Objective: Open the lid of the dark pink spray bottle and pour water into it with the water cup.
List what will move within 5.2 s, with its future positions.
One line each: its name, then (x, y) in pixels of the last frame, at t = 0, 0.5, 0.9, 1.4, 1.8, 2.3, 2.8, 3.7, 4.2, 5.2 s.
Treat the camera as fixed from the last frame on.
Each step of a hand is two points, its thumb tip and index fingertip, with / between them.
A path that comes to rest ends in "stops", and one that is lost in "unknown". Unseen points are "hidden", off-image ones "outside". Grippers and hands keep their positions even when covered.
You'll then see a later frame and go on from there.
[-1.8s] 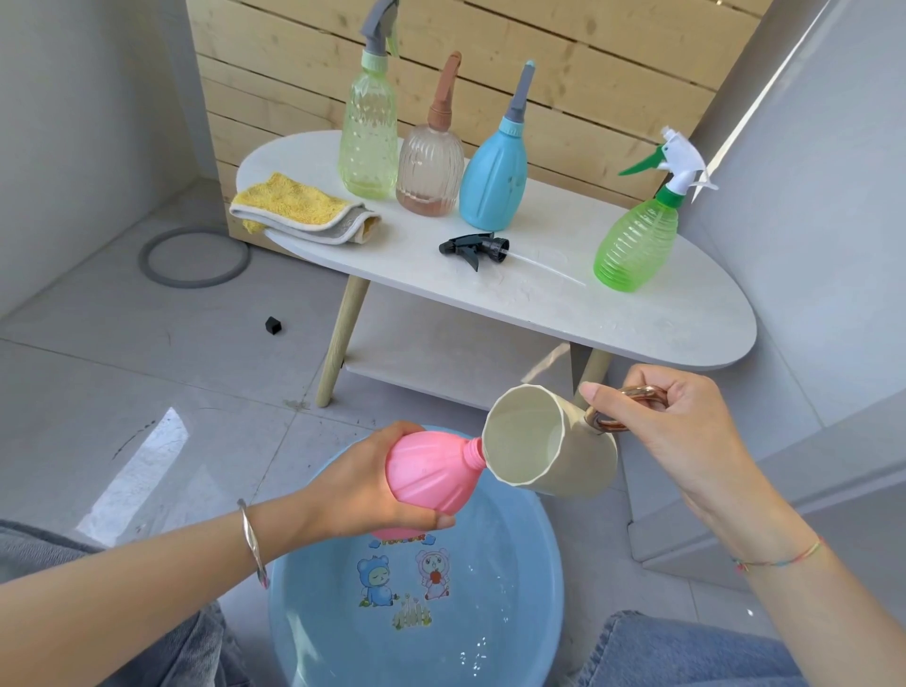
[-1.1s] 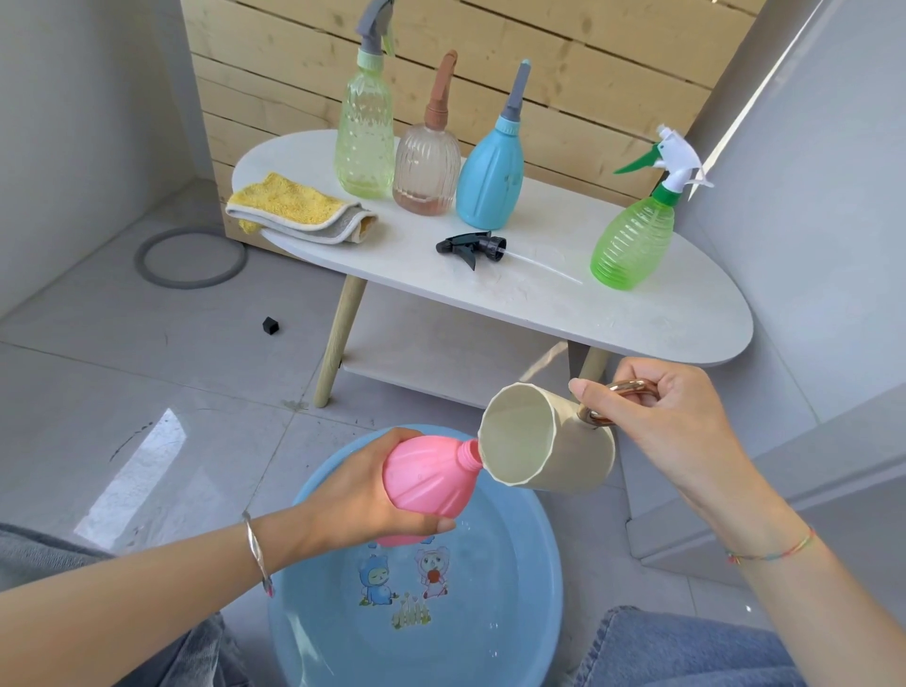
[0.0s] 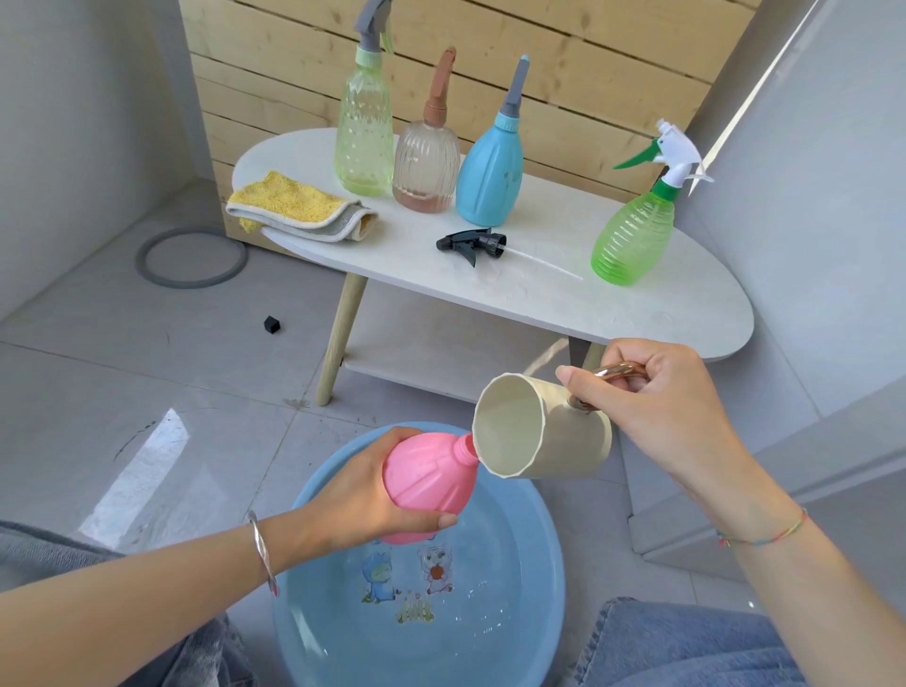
pink spray bottle body: (428, 476) (426, 476) (426, 477) (426, 478) (424, 477) (424, 477) (424, 480) (424, 485) (424, 484) (407, 467)
cream cup with metallic handle: (541, 428) (536, 426) (536, 425) (533, 422) (530, 421) (527, 422) (522, 422) (515, 411) (507, 404) (507, 429)
left hand: (454, 524)/(434, 437) (452, 523)/(432, 439) (453, 525)/(433, 438) (451, 524)/(431, 439) (450, 523)/(430, 440) (449, 523)/(429, 440) (449, 524)/(430, 441) (447, 527)/(434, 446) (445, 525)/(429, 444) (432, 495)/(410, 427)
right hand: (557, 367)/(608, 405) (552, 365)/(615, 396) (549, 365)/(611, 394) (544, 364)/(607, 392) (539, 367)/(600, 391) (535, 371)/(600, 394) (527, 376)/(591, 395) (522, 386)/(579, 401) (511, 388)/(569, 403) (529, 390)/(539, 419)

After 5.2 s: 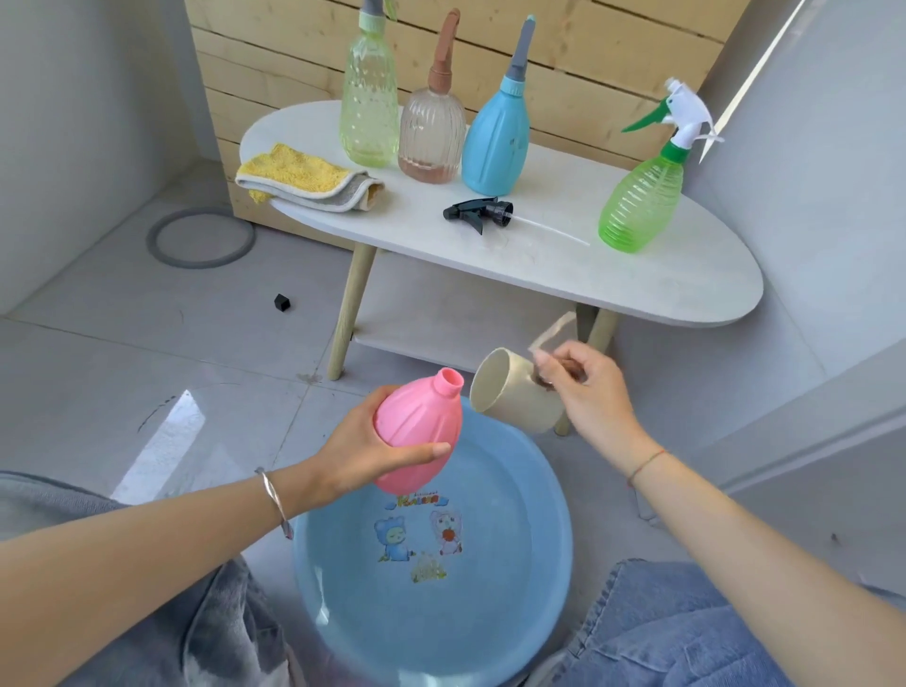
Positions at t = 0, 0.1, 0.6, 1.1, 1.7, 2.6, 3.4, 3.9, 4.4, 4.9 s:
pink spray bottle body: (419, 426) (417, 428) (411, 421) (411, 419) (412, 411) (424, 398) (434, 412) (433, 421) stops
cream cup with metallic handle: (515, 391) (499, 421) (483, 535) (467, 549) (458, 522) (530, 349) (541, 364) (541, 370) stops
left hand: (443, 450)/(421, 390) (444, 451)/(420, 391) (437, 443)/(415, 388) (438, 441)/(413, 387) (440, 433)/(415, 380) (459, 433)/(428, 363) (460, 451)/(438, 376) (459, 459)/(438, 388) stops
right hand: (537, 352)/(546, 381) (514, 394)/(524, 419) (490, 511)/(509, 518) (480, 528)/(501, 534) (482, 509)/(506, 516) (599, 317)/(648, 343) (587, 320)/(637, 346) (584, 331)/(623, 353) (574, 331)/(616, 352) (574, 331)/(604, 353)

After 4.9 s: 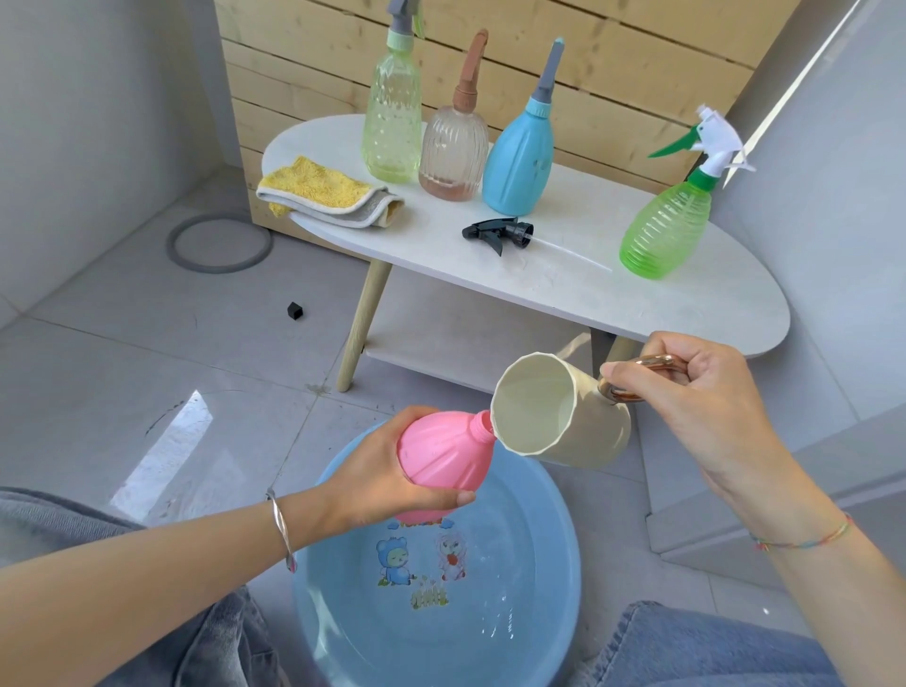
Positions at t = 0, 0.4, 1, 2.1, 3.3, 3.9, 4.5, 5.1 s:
cream cup with metallic handle: (561, 411) (559, 414) (558, 418) (557, 415) (547, 405) (541, 398) (531, 396) (559, 391)
right hand: (599, 368)/(629, 394) (594, 370)/(622, 399) (587, 373)/(615, 399) (586, 375)/(640, 395) (573, 381)/(632, 398) (565, 387)/(617, 403) (551, 395)/(598, 413) (596, 354)/(625, 387)

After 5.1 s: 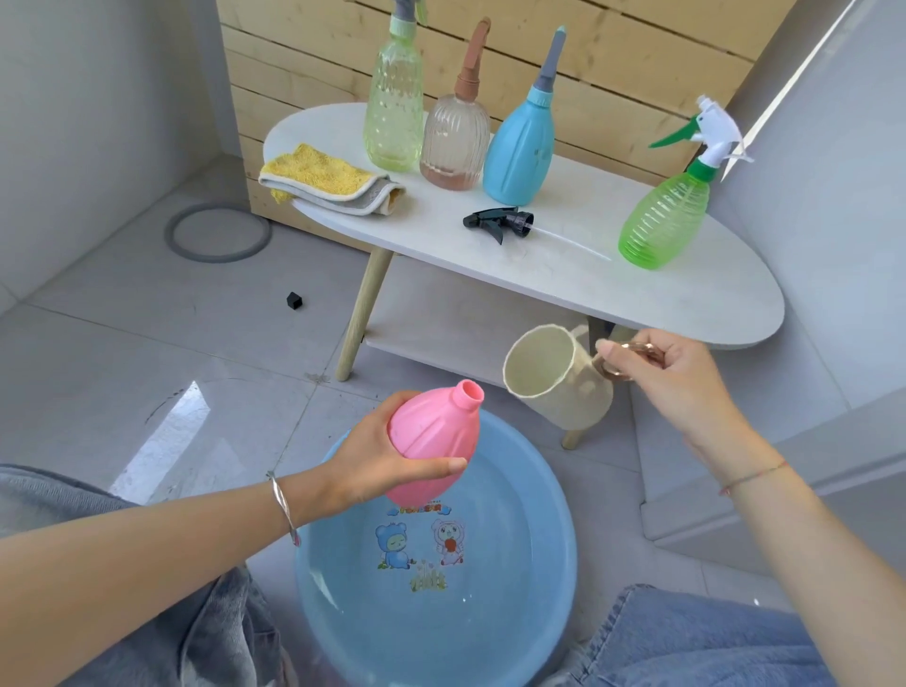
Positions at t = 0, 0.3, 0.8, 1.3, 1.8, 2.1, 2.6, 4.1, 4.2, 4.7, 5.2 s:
pink spray bottle body: (432, 439) (427, 438) (425, 432) (421, 428) (428, 408) (426, 396) (438, 406) (444, 431) (445, 431) (445, 434) (445, 439)
cream cup with metallic handle: (558, 377) (500, 507) (480, 558) (472, 566) (469, 493) (506, 422) (554, 375) (557, 380) stops
left hand: (460, 466)/(439, 398) (455, 465)/(434, 399) (452, 457)/(430, 393) (450, 452)/(427, 392) (457, 433)/(433, 372) (456, 423)/(431, 360) (467, 438)/(445, 368) (472, 467)/(452, 394) (472, 469)/(452, 395) (470, 472)/(451, 397) (470, 480)/(451, 402)
right hand: (595, 340)/(623, 373) (513, 467)/(547, 483) (488, 530)/(516, 542) (481, 537)/(509, 547) (507, 473)/(520, 492) (553, 399)/(560, 415) (622, 342)/(674, 373) (606, 332)/(659, 371) (607, 333)/(654, 371) (616, 337)/(653, 372) (600, 344)/(646, 373)

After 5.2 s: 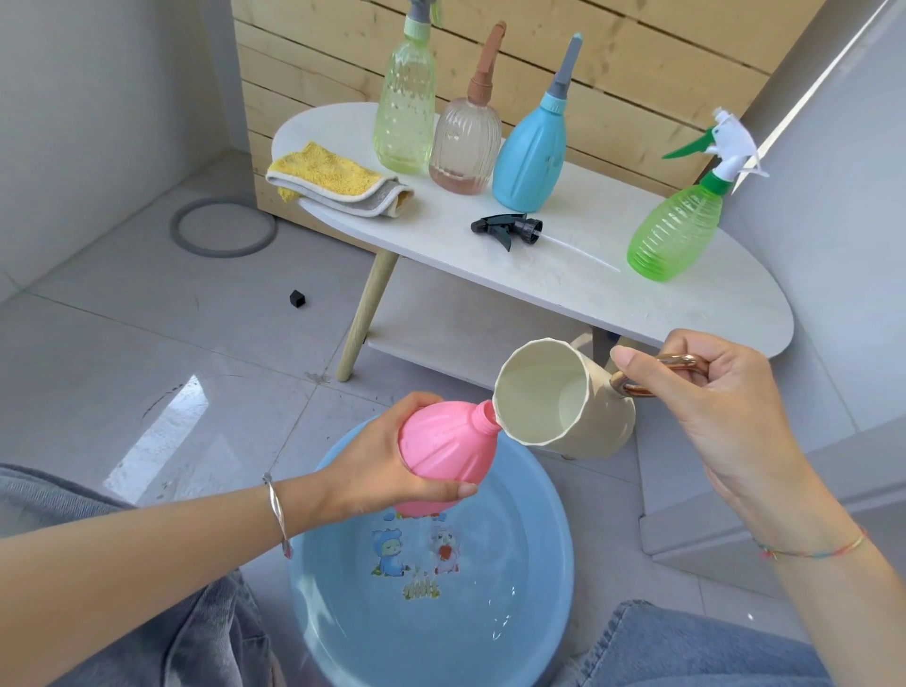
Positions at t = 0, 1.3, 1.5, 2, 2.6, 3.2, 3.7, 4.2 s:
right hand: (611, 361)/(655, 390) (596, 358)/(647, 403) (596, 356)/(647, 406) (592, 356)/(648, 405) (589, 355)/(652, 397) (581, 357)/(635, 387) (579, 359)/(640, 390) (581, 361)/(642, 388)

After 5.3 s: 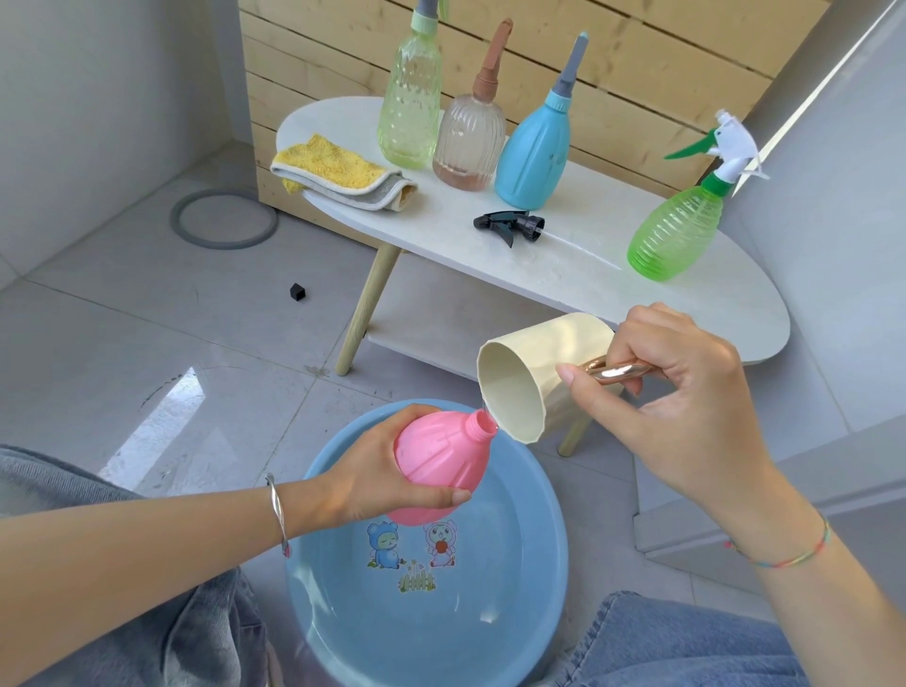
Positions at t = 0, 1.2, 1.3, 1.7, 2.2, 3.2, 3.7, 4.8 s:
pink spray bottle body: (442, 458) (432, 446) (429, 445) (425, 445) (426, 446) (431, 411) (440, 429) (438, 437)
cream cup with metallic handle: (545, 375) (527, 426) (506, 475) (481, 561) (473, 576) (560, 371) (562, 371) (551, 367)
left hand: (466, 500)/(453, 417) (459, 479)/(443, 404) (456, 479)/(441, 405) (452, 481)/(435, 406) (452, 481)/(436, 405) (460, 445)/(441, 371) (465, 468)/(449, 390) (464, 473)/(448, 396)
right hand: (569, 361)/(626, 392) (558, 389)/(582, 424) (525, 438)/(556, 468) (485, 535)/(516, 546) (479, 549)/(508, 558) (623, 341)/(663, 380) (629, 330)/(678, 385) (594, 328)/(641, 367)

